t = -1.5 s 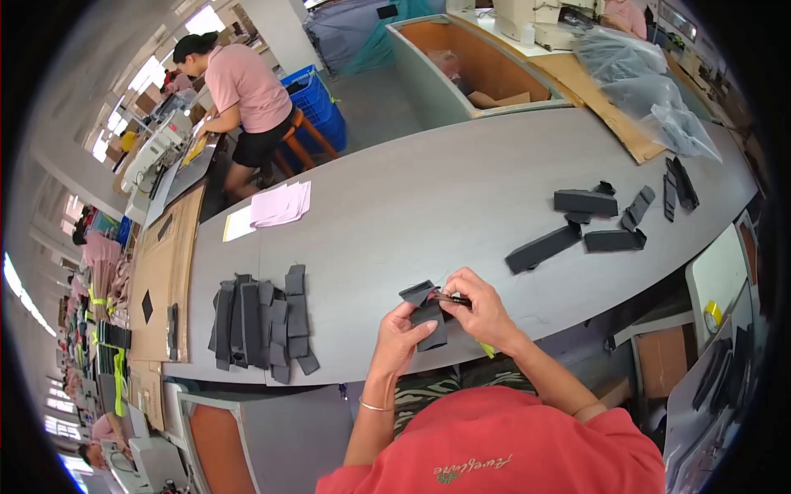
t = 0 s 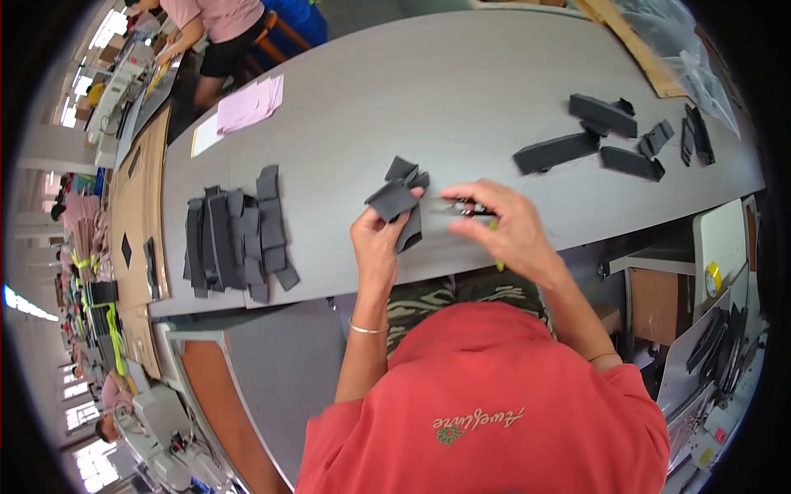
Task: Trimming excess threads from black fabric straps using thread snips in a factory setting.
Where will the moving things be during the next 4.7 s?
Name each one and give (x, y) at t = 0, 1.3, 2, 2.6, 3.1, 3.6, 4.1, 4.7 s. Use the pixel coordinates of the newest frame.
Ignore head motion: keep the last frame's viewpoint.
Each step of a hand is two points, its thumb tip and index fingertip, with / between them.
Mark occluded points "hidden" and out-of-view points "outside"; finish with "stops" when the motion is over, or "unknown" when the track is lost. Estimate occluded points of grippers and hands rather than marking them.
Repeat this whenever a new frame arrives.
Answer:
thread snips with yellow ribbon: (470, 207) (474, 203) (453, 198) (456, 202) (453, 209) (452, 209) (461, 202) (454, 206)
black fabric strap: (399, 201) (404, 212) (424, 223) (428, 234) (428, 235) (430, 237) (419, 228) (420, 226)
left hand: (406, 207)/(407, 191) (409, 218)/(412, 199) (406, 213)/(395, 195) (411, 207)/(416, 227) (415, 208)/(420, 224) (418, 209)/(423, 223) (401, 202)/(410, 223) (398, 200)/(408, 224)
right hand: (455, 226)/(449, 196) (464, 212)/(458, 201) (436, 206)/(439, 206) (465, 209)/(456, 193) (464, 208)/(453, 200) (461, 207)/(452, 199) (476, 203)/(465, 195) (466, 204)/(458, 196)

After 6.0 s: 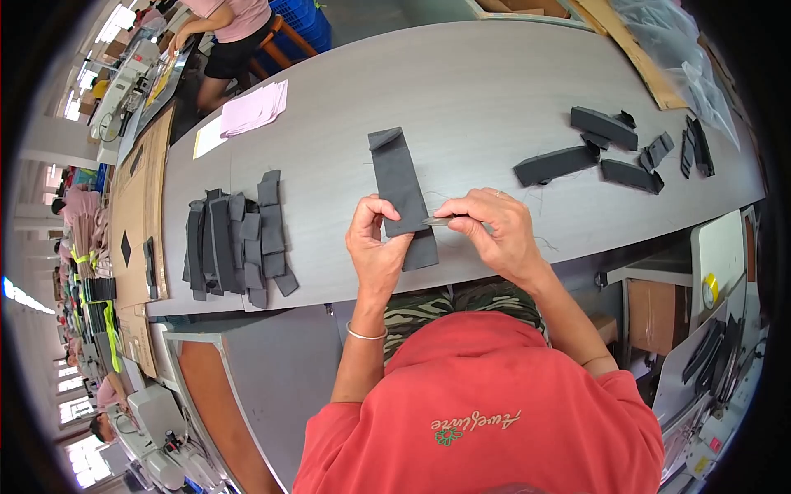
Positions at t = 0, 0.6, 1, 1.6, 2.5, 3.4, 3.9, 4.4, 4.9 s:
thread snips with yellow ribbon: (445, 221) (428, 229) (471, 190) (456, 213) (427, 238) (432, 233) (467, 210) (463, 202) (454, 198)
black fabric strap: (402, 195) (406, 200) (406, 202) (424, 203) (385, 197) (391, 194) (400, 193) (404, 193) (409, 188)
left hand: (416, 222)/(394, 215) (418, 224)/(400, 221) (418, 222)/(403, 223) (431, 225)/(404, 188) (395, 214)/(393, 197) (412, 219)/(400, 193) (424, 217)/(411, 190) (426, 223)/(419, 196) (432, 226)/(426, 201)
right hand: (453, 219)/(445, 213) (438, 228)/(433, 221) (466, 199)/(455, 184) (446, 224)/(444, 214) (423, 246)/(421, 236) (427, 241)/(422, 227) (451, 222)/(448, 191) (461, 209)/(453, 193) (458, 202)/(453, 191)

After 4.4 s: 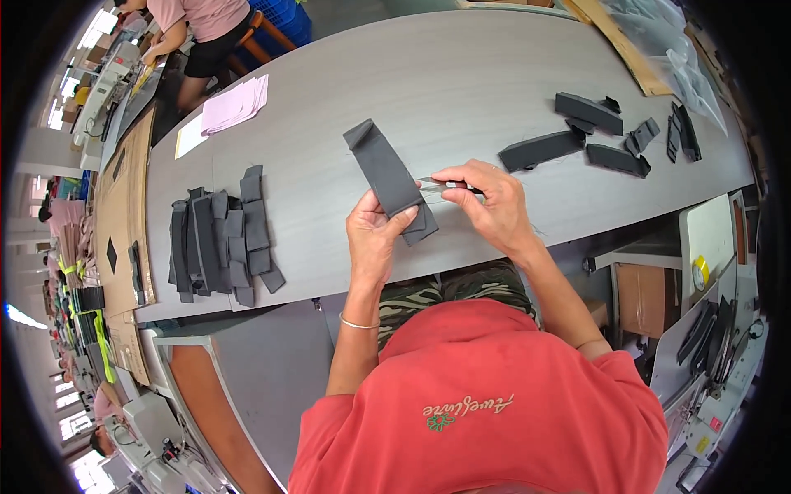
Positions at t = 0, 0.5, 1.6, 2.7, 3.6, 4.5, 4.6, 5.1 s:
thread snips with yellow ribbon: (450, 185) (440, 182) (416, 196) (425, 156) (441, 170) (453, 195) (466, 194) (456, 219)
black fabric strap: (389, 179) (394, 174) (396, 179) (417, 182) (412, 180) (418, 214) (420, 216) (425, 216)
left hand: (413, 208)/(404, 182) (419, 211)/(412, 186) (418, 222)/(417, 204) (416, 237)/(426, 213) (396, 207)/(379, 176) (418, 201)/(393, 181) (421, 202)/(396, 182) (424, 205)/(403, 184)
right hand: (447, 193)/(439, 177) (445, 186)/(439, 175) (426, 200)/(418, 188) (426, 156)/(422, 149) (428, 192)/(418, 153) (448, 201)/(452, 198) (458, 199)/(462, 196) (459, 222)/(448, 210)

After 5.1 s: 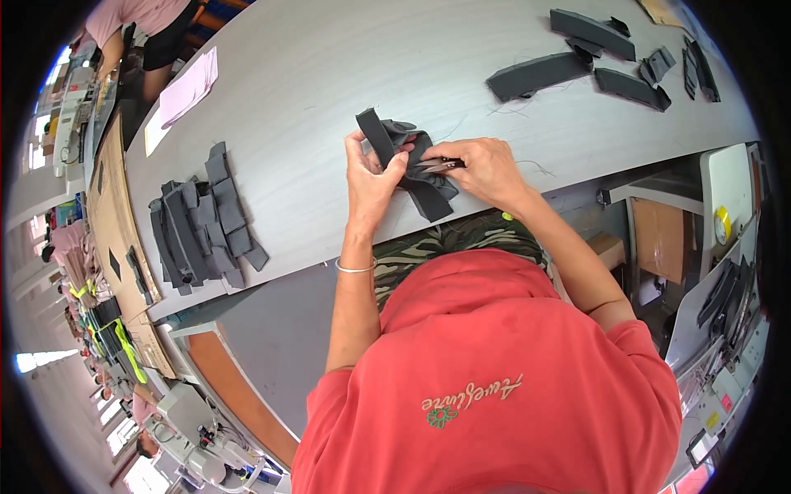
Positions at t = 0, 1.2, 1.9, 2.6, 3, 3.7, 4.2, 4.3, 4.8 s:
thread snips with yellow ribbon: (444, 163) (445, 158) (434, 156) hidden hidden (453, 204) (452, 227) (467, 225) (474, 116)
black fabric strap: (407, 164) (411, 161) (411, 164) (407, 165) (406, 166) (391, 177) (389, 209) (388, 216) (320, 245)
left hand: (403, 152)/(377, 131) (403, 144)/(378, 124) (397, 153)/(373, 127) (396, 157)/(368, 128) (397, 159)/(367, 130) (393, 193)/(350, 154) (375, 207)/(332, 175) (359, 211)/(324, 179) (275, 224)/(287, 200)
right hand: (448, 166)/(433, 154) (451, 154)/(447, 151) (440, 157)/(431, 150) (438, 163)/(425, 160) (438, 167)/(429, 163) (450, 203)/(437, 200) (448, 222)/(451, 220) (458, 222)/(458, 218) (457, 132)/(444, 118)

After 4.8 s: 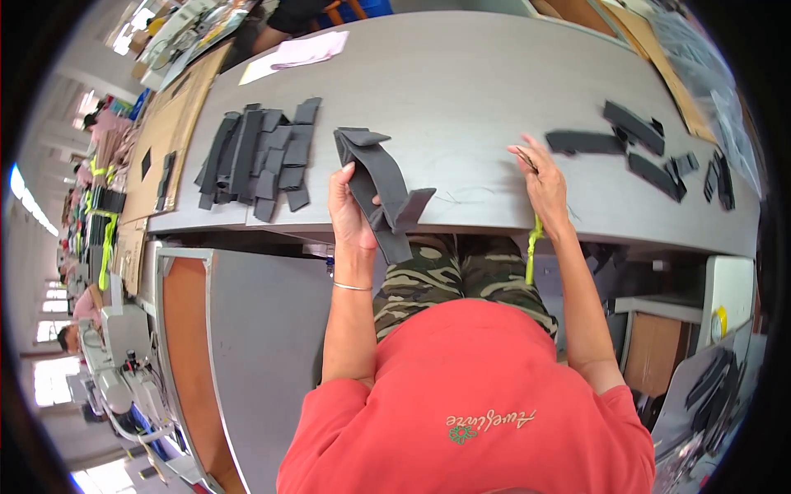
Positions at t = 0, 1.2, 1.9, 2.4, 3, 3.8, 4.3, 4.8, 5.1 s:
thread snips with yellow ribbon: (529, 162) (497, 211) (536, 171) (524, 153) (503, 143) (505, 141) (492, 146) (528, 140) (541, 135)
black fabric strap: (381, 191) (251, 148) stops
black fabric strap: (585, 143) (545, 150) (474, 175) (460, 181) (460, 192) (463, 197) (465, 200) (474, 197) (483, 180)
left hand: (348, 163)/(367, 151) (508, 134)/(511, 117) (455, 142)/(481, 160) (439, 149)/(471, 158) (443, 161)/(476, 166) (444, 165)/(477, 182) (451, 169)/(480, 186) (460, 171)/(486, 187) (469, 169)/(478, 165)
right hand: (512, 170)/(505, 157) (507, 204)/(492, 191) (533, 179)/(538, 159) (526, 160)/(527, 150) (507, 147)/(505, 136) (511, 146)/(509, 139) (504, 150)/(501, 142) (504, 145)/(506, 143) (518, 136)/(516, 143)

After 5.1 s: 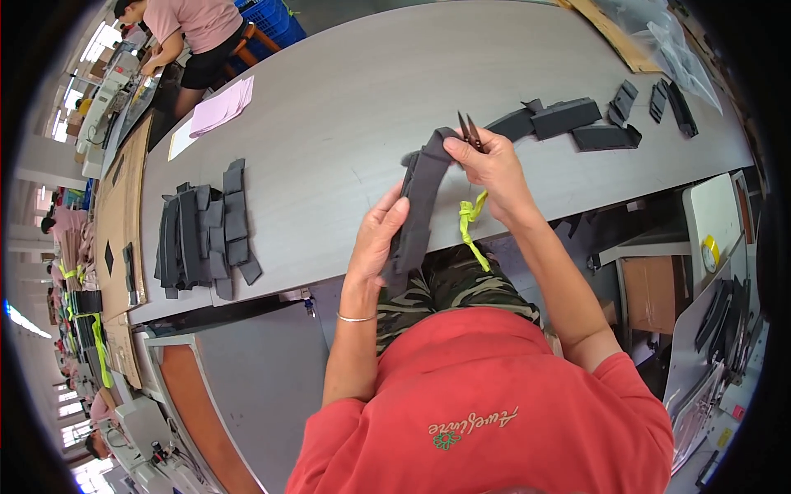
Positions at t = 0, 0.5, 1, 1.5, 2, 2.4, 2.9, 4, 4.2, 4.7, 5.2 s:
thread snips with yellow ribbon: (471, 135) (469, 188) (451, 184) (439, 220) (448, 199) (446, 184) (457, 194) (423, 210) (422, 209) (427, 213) (445, 216)
black fabric strap: (418, 207) (408, 186) (406, 169) (392, 181) (386, 179) (402, 186) (390, 177) (402, 174) (403, 173) (407, 174) (409, 180)
left hand: (402, 196)/(413, 184) (404, 209)/(406, 162) (378, 185)/(359, 170) (393, 203)/(407, 180) (410, 203)/(412, 188) (397, 200)/(417, 196) (380, 190)/(403, 193) (389, 190)/(407, 214) (389, 190)/(411, 209) (392, 191)/(416, 210) (383, 190)/(405, 211)
right hand: (445, 145)/(446, 151) (456, 199)/(463, 197) (444, 197)/(440, 186) (426, 220)/(413, 205) (435, 200)/(422, 172) (426, 190)/(430, 186) (447, 198)/(443, 183) (436, 211)/(435, 202) (433, 212)/(436, 205) (430, 216)/(439, 208) (432, 211)/(432, 198)

